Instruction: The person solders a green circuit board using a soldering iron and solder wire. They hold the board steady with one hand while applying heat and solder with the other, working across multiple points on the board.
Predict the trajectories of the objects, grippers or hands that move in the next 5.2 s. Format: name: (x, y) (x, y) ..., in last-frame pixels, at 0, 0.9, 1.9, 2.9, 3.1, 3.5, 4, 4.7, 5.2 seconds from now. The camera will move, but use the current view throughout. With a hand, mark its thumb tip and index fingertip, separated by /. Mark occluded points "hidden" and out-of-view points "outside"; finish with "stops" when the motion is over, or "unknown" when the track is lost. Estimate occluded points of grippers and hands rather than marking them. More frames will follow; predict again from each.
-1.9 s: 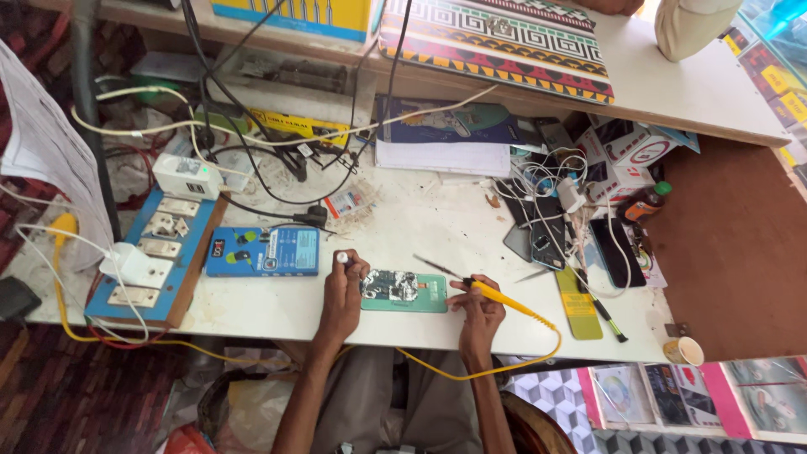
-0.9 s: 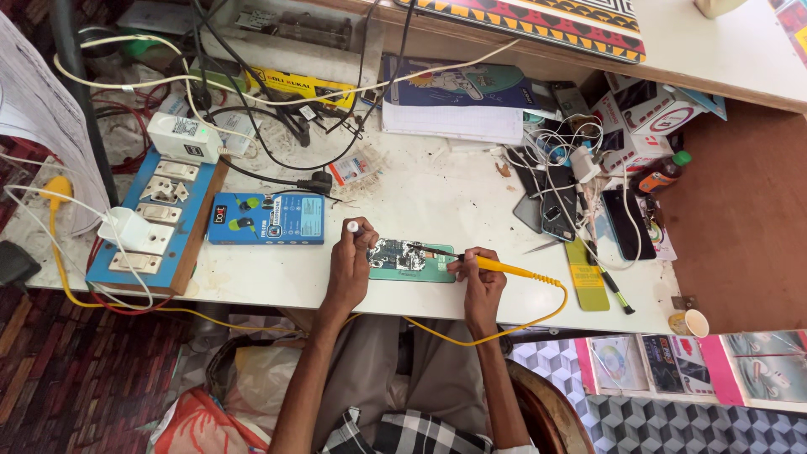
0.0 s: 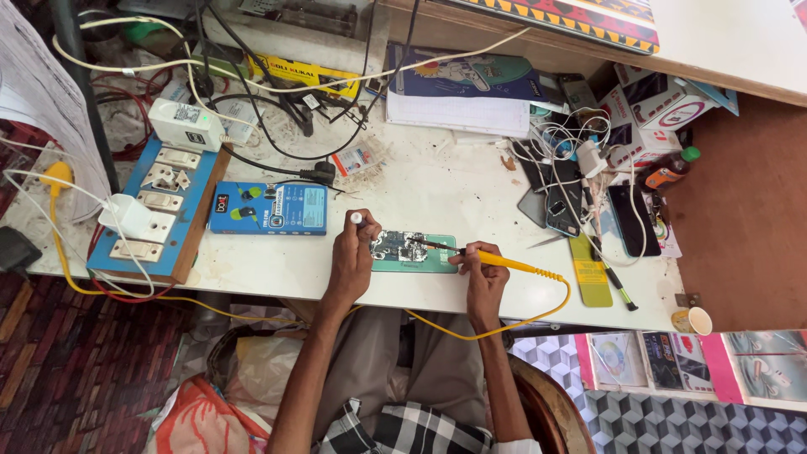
yellow soldering iron: (488, 257) (502, 255) (511, 254) (504, 254) (503, 253) (506, 254) (515, 259) (493, 265) (491, 260)
left hand: (368, 220)/(372, 222) (362, 221)/(365, 220) (364, 231)/(358, 201) (363, 231)/(360, 208) (361, 230)/(358, 210) (361, 232)/(358, 209) (360, 237)/(357, 211) (362, 230)/(358, 212) (364, 230)/(360, 212)
right hand: (471, 248)/(468, 248) (494, 250)/(489, 240) (508, 251)/(500, 239) (505, 254)/(492, 245) (502, 253)/(490, 245) (506, 251)/(493, 242) (530, 260)/(507, 247) (471, 251)/(469, 255) (475, 251)/(474, 248)

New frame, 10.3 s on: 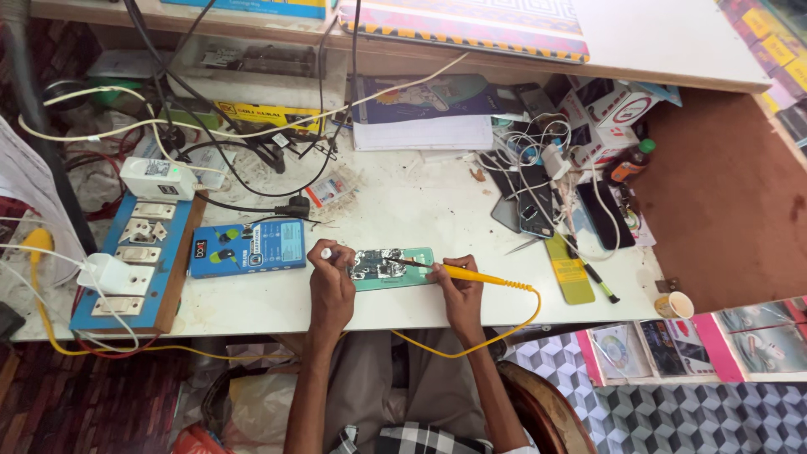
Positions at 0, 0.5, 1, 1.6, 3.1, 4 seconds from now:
yellow soldering iron: (460, 272) (461, 272) (476, 263) (467, 264) stops
right hand: (437, 267)/(444, 266) (440, 269)/(445, 264) (456, 252)/(457, 259) (445, 254)/(446, 256) stops

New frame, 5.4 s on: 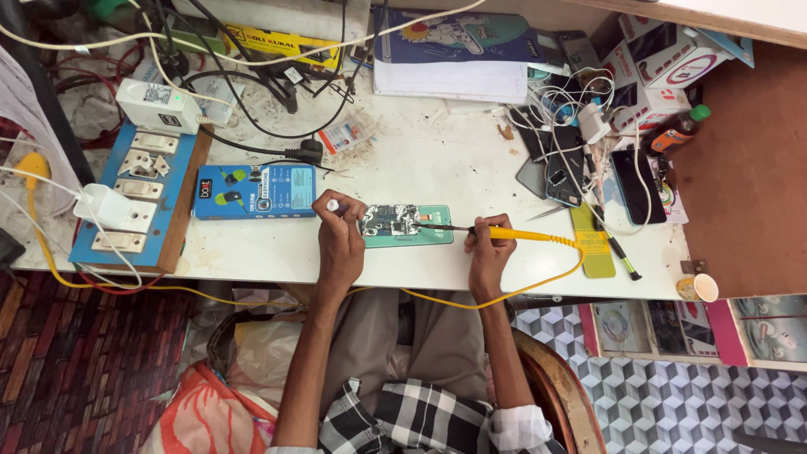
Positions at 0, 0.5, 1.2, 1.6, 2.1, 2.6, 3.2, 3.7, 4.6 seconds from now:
solder wire tube with white cap: (333, 206) (334, 206) (331, 208) (331, 207) (330, 205) (328, 205) (320, 197) (337, 185) (331, 182)
left hand: (353, 206)/(343, 200) (351, 209)/(345, 200) (351, 206)/(343, 201) (352, 205)/(341, 199) (351, 202)/(340, 197) (347, 203)/(338, 198) (318, 194)/(334, 191) (347, 187)/(347, 172) (343, 184)/(344, 171)

